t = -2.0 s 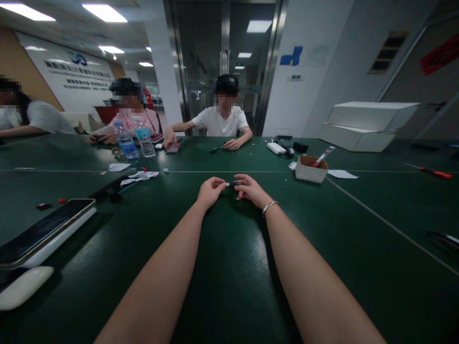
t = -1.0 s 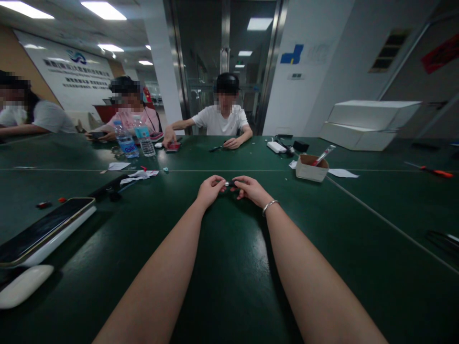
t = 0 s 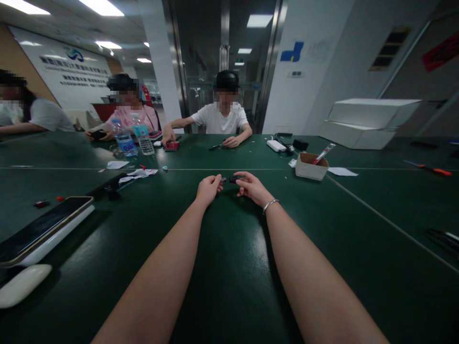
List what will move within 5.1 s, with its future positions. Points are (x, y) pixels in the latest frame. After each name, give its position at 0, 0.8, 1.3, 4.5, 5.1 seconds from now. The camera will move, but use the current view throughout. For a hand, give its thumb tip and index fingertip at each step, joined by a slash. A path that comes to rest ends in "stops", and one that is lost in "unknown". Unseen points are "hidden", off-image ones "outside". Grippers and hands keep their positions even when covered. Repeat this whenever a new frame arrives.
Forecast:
left hand: (221, 174)/(222, 183) (225, 176)/(223, 189) (228, 182)/(225, 182) unknown

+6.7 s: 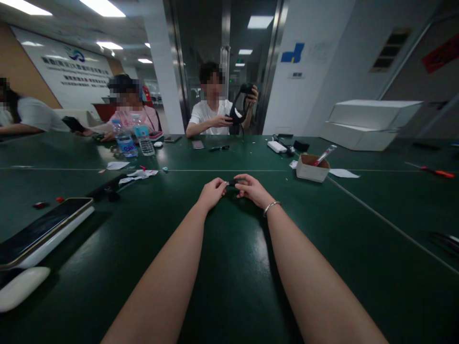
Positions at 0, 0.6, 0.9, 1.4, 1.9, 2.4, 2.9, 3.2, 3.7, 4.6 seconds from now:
left hand: (226, 182)/(226, 187) (224, 179)/(224, 190) (224, 178)/(224, 190) (224, 178)/(224, 190) (224, 177)/(223, 190) (224, 178)/(224, 191) (226, 185)/(228, 182) (228, 185)/(228, 186) (225, 179)/(223, 192) (128, 193)/(118, 175)

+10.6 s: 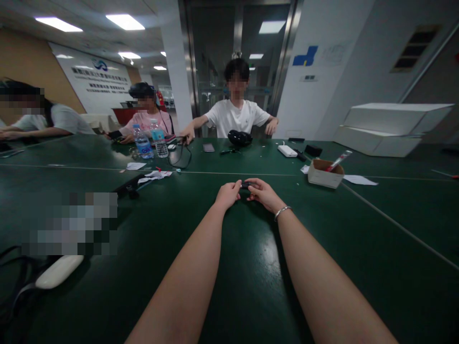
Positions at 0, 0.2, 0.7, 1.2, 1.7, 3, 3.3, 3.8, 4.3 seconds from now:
left hand: (241, 180)/(240, 193) (241, 179)/(240, 193) (243, 185)/(243, 184) (243, 187)/(242, 185) (243, 188)/(242, 190) (238, 178)/(237, 193) (241, 184)/(241, 188) (243, 183)/(244, 183) (241, 182)/(242, 182)
right hand: (246, 187)/(246, 182) (246, 187)/(246, 182) (249, 181)/(249, 183) (248, 184)/(248, 183) (247, 186)/(247, 184) (246, 190)/(245, 182) (246, 184)/(248, 183) stops

